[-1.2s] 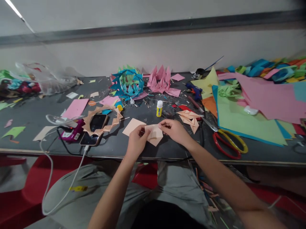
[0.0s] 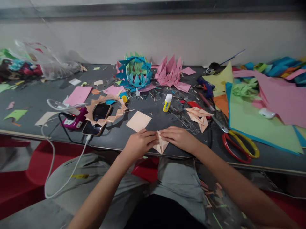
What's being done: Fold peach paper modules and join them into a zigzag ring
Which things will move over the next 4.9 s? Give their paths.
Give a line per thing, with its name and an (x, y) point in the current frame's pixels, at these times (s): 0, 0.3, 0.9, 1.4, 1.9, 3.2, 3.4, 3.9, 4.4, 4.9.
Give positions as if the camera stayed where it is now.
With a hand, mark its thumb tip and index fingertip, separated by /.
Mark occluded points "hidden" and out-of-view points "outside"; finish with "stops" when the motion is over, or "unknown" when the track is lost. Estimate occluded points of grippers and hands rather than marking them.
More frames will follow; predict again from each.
folded peach paper module: (161, 143) (161, 144) (161, 144) (161, 144) (161, 144) (156, 149) (158, 147) (162, 137) stops
left hand: (158, 141)/(157, 140) (157, 142)/(157, 141) (157, 142)/(157, 140) (157, 142)/(158, 141) (155, 143)/(157, 141) (158, 166)/(156, 139) (159, 167)/(156, 138) (163, 159)/(159, 134) (159, 129)/(160, 128) (153, 134)/(153, 130)
right hand: (163, 139)/(159, 138) (163, 140)/(160, 139) (162, 140)/(159, 140) (162, 140)/(159, 140) (161, 140)/(160, 140) (160, 137)/(156, 133) (161, 135)/(156, 132) (165, 136)/(159, 135) (165, 137)/(162, 130) (165, 127)/(162, 121)

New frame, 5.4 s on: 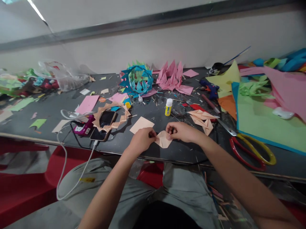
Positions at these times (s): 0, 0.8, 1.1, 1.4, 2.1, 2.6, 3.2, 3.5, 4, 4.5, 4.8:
folded peach paper module: (164, 139) (162, 142) (162, 142) (162, 142) (163, 140) (170, 140) (167, 137) stops
left hand: (156, 139)/(156, 139) (154, 140)/(156, 141) (154, 141)/(157, 142) (153, 142)/(155, 142) (156, 146)/(156, 142) (164, 144)/(164, 142) (166, 144)/(166, 144) stops
right hand: (168, 138)/(168, 135) (161, 138)/(158, 141) (162, 138)/(159, 141) (162, 139)/(159, 142) (168, 136)/(165, 133) (171, 151)/(167, 139) (170, 144)/(168, 147) (170, 142)/(169, 144) (174, 142)/(171, 144) (170, 139)/(173, 142) (170, 138)/(173, 142)

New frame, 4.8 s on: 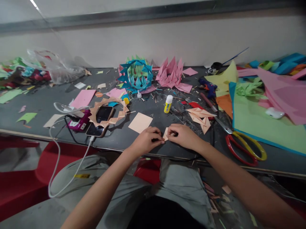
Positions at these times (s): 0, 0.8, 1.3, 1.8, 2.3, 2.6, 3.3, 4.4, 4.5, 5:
left hand: (164, 142)/(164, 142) (162, 151)/(164, 143) (171, 158)/(168, 141) (169, 153)/(169, 140) (163, 135)/(165, 130) (161, 135)/(162, 136) (157, 137)/(160, 138) (157, 145)/(159, 140) (157, 145)/(159, 140) (160, 148)/(158, 142)
right hand: (168, 135)/(171, 138) (169, 135)/(171, 137) (169, 135)/(171, 134) (173, 130)/(173, 131) (168, 133)/(166, 133) (167, 133)/(163, 132) (165, 136)/(160, 137) (168, 140)/(159, 137) (167, 142)/(159, 136) (165, 147)/(167, 133)

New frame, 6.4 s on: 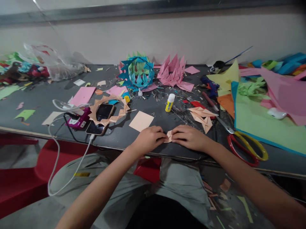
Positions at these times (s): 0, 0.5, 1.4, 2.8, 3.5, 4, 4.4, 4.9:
peach paper square: (142, 122) (142, 122) (142, 122) (143, 120) (149, 123) (150, 125) (149, 126) (147, 125)
left hand: (167, 140)/(167, 139) (167, 141)/(168, 140) (166, 147)/(169, 145) (141, 125)/(141, 115) (148, 129)/(148, 122) (146, 130)/(149, 123) (145, 130)/(146, 121) (143, 129)/(146, 125)
right hand: (173, 140)/(170, 141) (170, 137)/(172, 139) (170, 134)/(175, 134) (190, 126)/(188, 124) (150, 124)/(149, 118) (152, 126)/(150, 123) (151, 126)/(149, 127) (149, 126)/(147, 127)

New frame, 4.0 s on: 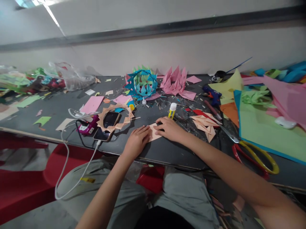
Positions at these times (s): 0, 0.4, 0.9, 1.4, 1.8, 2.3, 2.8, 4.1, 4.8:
peach paper square: (153, 132) (153, 133) (150, 132) (155, 131) (173, 141) (174, 144) (174, 144) (175, 143) (181, 140)
left hand: (150, 137)/(152, 131) (149, 136)/(150, 128) (147, 136)/(149, 132) (151, 131)/(146, 121) (162, 140)/(165, 135) (163, 142)/(171, 144) (164, 148)/(171, 146) (169, 155)/(175, 148) (175, 146)/(175, 142)
right hand: (155, 133)/(154, 130) (154, 133)/(153, 134) (153, 133)/(151, 134) (161, 128)/(158, 118) (178, 139)/(173, 130) (185, 141)/(177, 142) (186, 142)/(177, 143) (182, 144)/(174, 139) (182, 145)/(181, 135)

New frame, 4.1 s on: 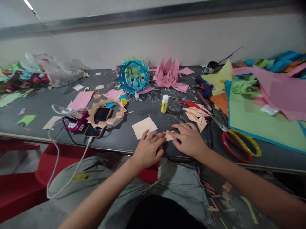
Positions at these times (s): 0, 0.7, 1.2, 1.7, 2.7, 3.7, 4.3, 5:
peach paper square: (167, 135) (173, 133) (168, 133) (168, 141) (169, 144) stops
left hand: (162, 148)/(168, 140) (167, 139)/(168, 135) (162, 135)/(159, 128) (161, 136)/(159, 137) (165, 141)/(167, 137) (166, 142)/(167, 140) (165, 142)/(167, 140) (168, 145)/(168, 137)
right hand: (174, 137)/(167, 132) (175, 137)/(174, 128) (176, 128)/(179, 124) (175, 133)/(172, 126) (172, 137)/(167, 136) (173, 139)/(168, 139) (172, 139)/(167, 139) (170, 140)/(166, 138)

